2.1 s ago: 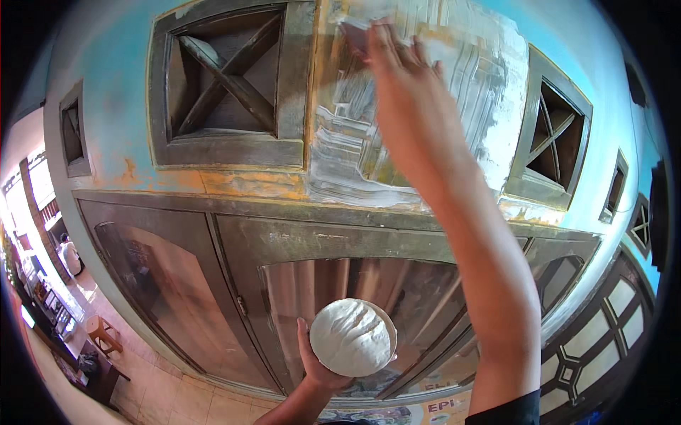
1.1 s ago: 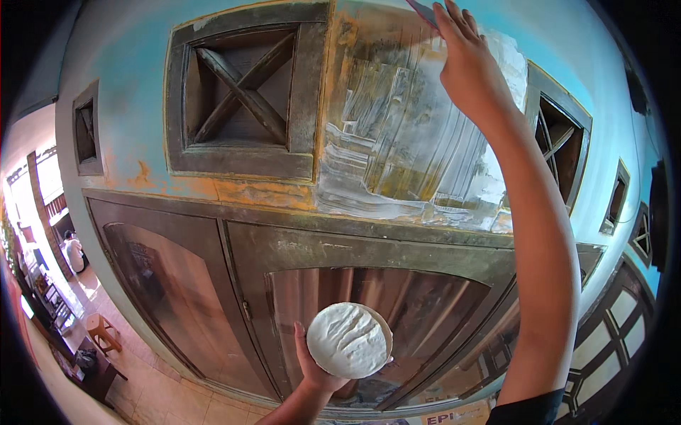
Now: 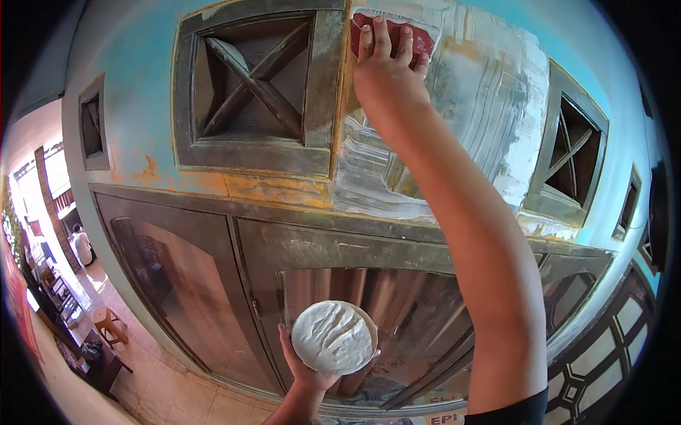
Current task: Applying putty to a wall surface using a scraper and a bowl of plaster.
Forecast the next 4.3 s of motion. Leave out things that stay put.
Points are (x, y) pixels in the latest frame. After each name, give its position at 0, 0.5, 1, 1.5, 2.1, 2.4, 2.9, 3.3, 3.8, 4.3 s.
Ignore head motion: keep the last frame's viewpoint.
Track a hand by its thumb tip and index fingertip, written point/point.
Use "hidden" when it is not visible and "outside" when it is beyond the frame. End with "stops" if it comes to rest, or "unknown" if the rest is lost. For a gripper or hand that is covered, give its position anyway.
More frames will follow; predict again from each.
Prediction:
red plastic scraper: (394, 38) (394, 79) (404, 73) (428, 47) (411, 44) (410, 46) (413, 47) (416, 67) (426, 38) (445, 64)
bowl of white putty: (334, 338) (343, 339) (350, 339) (357, 339) (351, 341) (351, 340) (350, 339) (350, 340) (354, 340) (348, 340)
right hand: (371, 97)/(369, 27) (390, 114)/(388, 63) (400, 104)/(394, 67) (425, 63)/(424, 38) (390, 58)/(417, 44) (390, 64)/(418, 46) (393, 60)/(421, 45) (392, 92)/(419, 75) (426, 58)/(432, 45) (446, 98)/(436, 65)

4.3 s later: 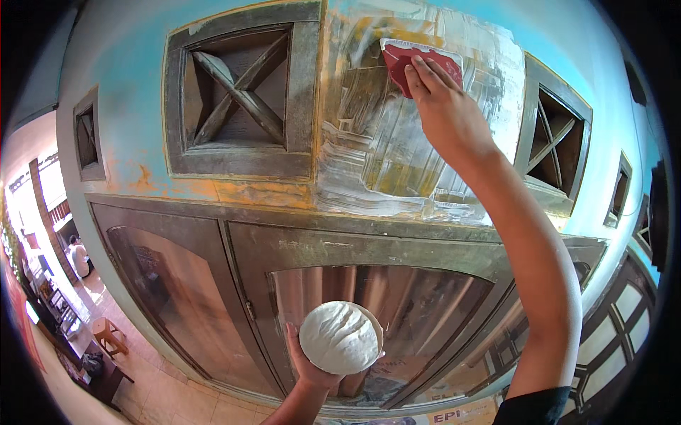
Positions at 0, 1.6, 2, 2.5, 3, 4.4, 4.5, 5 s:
red plastic scraper: (420, 66) (447, 73) (481, 72) (483, 97) (471, 134) (490, 104) (481, 127) (465, 196)
bowl of white putty: (340, 338) (357, 331) (382, 326) (380, 325) (387, 323) (386, 325) (384, 325) (376, 327)
left hand: (286, 327)/(333, 311) (304, 319)/(352, 305) (328, 312)/(375, 299) (328, 314)/(371, 299) (337, 310)/(379, 296) (337, 310)/(377, 298) (333, 312)/(374, 300) (325, 313)/(369, 301)
right hand: (422, 98)/(412, 67) (446, 98)/(433, 68) (482, 101)/(468, 69) (483, 127)/(472, 94) (475, 175)/(460, 143) (484, 147)/(471, 109) (472, 170)/(461, 132) (458, 239)/(450, 206)

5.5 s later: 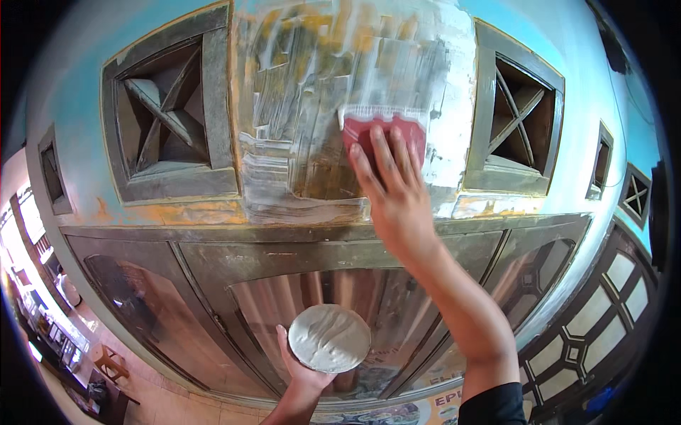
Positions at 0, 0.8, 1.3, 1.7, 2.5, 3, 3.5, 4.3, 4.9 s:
red plastic scraper: (383, 134) (359, 100) (359, 118) (383, 126) (419, 116) (432, 147) (412, 191) (417, 129) (438, 52)
bowl of white putty: (330, 338) (312, 342) (309, 341) (311, 339) (320, 341) (321, 338) (333, 336) (337, 331) (344, 329)
left hand: (275, 329)/(316, 313) (260, 332)/(305, 317) (258, 332)/(300, 316) (259, 330)/(302, 314) (268, 327)/(310, 314) (270, 325)/(312, 311) (281, 322)/(325, 307) (287, 322)/(328, 306) (290, 320)/(332, 304)
right hand: (371, 185)/(353, 146) (347, 147)/(330, 108) (359, 170)/(332, 131) (384, 173)/(358, 136) (424, 162)/(398, 125) (431, 190)/(412, 159) (406, 228)/(391, 200) (408, 174)/(393, 140) (430, 95)/(415, 58)

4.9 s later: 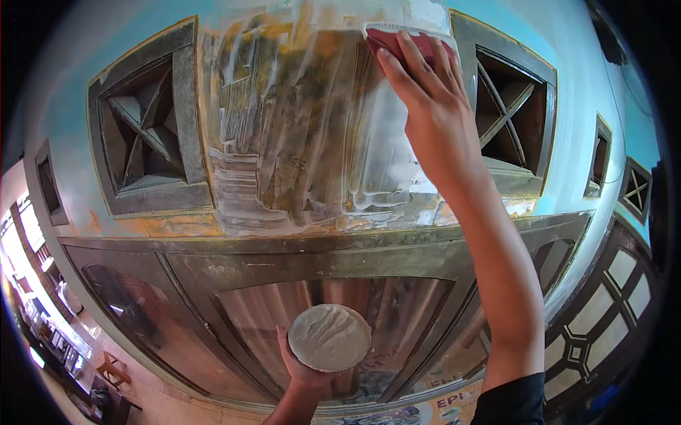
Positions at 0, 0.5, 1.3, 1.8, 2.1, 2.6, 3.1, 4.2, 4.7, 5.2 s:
red plastic scraper: (411, 49) (383, 197) (391, 156) (412, 54) (385, 138) (423, 67) (404, 190) (352, 229) (382, 316) (377, 345)
bowl of white putty: (330, 338) (321, 341) (307, 351) (308, 353) (308, 355) (308, 352) (300, 351) (296, 353) (308, 360) (325, 371)
left hand: (277, 329)/(318, 312) (271, 329)/(314, 314) (256, 342)/(296, 326) (256, 343)/(298, 329) (259, 343)/(301, 330) (254, 341)/(295, 327) (251, 337)/(291, 324) (247, 341)/(286, 327) (259, 347)/(299, 335) (275, 356)/(316, 345)
right hand: (406, 96)/(385, 57) (369, 245)/(356, 209) (383, 210)/(362, 172) (423, 115)/(386, 65) (377, 192)/(358, 151) (430, 127)/(394, 80) (402, 234)/(378, 202) (344, 275)/(326, 244) (400, 334)/(405, 299) (394, 361)/(396, 337)

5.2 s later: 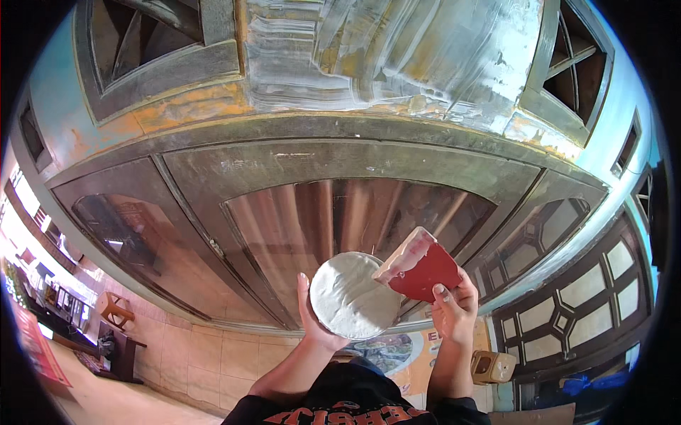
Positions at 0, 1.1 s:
red plastic scraper: (419, 267) outside
bowl of white putty: (354, 295) (359, 271)
left hand: (296, 278)/(345, 264) (294, 264)/(353, 237)
right hand: (437, 287)/(440, 259) outside

